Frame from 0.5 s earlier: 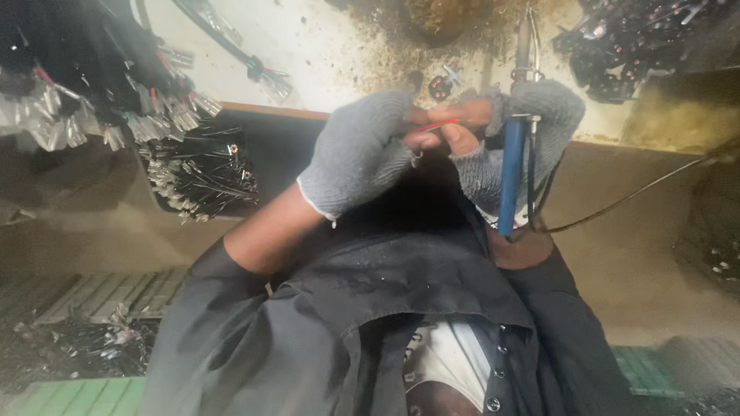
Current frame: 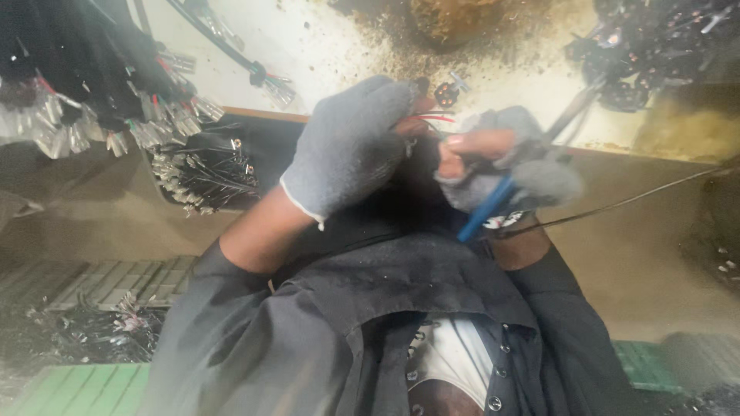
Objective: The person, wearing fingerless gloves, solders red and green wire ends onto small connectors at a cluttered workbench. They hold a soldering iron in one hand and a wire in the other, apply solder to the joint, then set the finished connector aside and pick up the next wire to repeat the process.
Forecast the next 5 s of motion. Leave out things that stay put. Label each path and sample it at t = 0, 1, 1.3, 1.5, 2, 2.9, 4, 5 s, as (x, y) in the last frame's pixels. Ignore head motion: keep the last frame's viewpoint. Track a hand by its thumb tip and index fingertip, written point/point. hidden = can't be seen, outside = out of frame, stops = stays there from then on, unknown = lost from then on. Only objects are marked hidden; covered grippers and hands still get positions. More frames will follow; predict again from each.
blue-handled soldering iron: (528, 159) (553, 143) (510, 123) (508, 117) (502, 130) (486, 178) (471, 173) (529, 117)
cable with red and green wires: (414, 117) (370, 115) (378, 38) (363, 33) (392, 116) (417, 113) (419, 114) (421, 106)
left hand: (413, 131)/(424, 100) (410, 103)/(399, 103) (407, 34)/(391, 32) (399, 21)/(386, 22) (416, 116)/(403, 114) (417, 121)/(414, 102) (419, 122)/(414, 96) (419, 102)/(415, 91)
right hand: (440, 143)/(460, 135) (455, 129)/(468, 134) (447, 108)/(475, 117) (431, 120)/(464, 107) (439, 124)/(468, 95) (457, 168)/(472, 154) (453, 169)/(455, 162) (465, 128)/(488, 117)

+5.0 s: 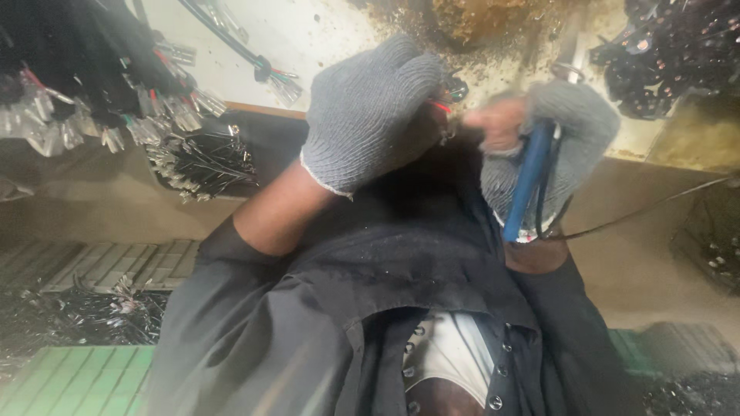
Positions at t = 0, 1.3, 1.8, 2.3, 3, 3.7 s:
blue-handled soldering iron: (548, 122) (533, 140) (588, 111) (575, 114) (568, 145) (506, 130)
cable with red and green wires: (435, 105) (427, 136) outside outside (406, 166) (414, 107)
small round black connector: (456, 89) (440, 78) hidden hidden (464, 129) (444, 94)
left hand: (433, 100)/(430, 90) (431, 150)/(424, 140) outside outside (424, 194)/(407, 180) (424, 110)/(412, 104)
right hand: (481, 132)/(504, 120) (440, 143)/(454, 140) (492, 97)/(504, 99) (492, 99)/(498, 105) (454, 135)/(498, 102) (450, 107)/(467, 82)

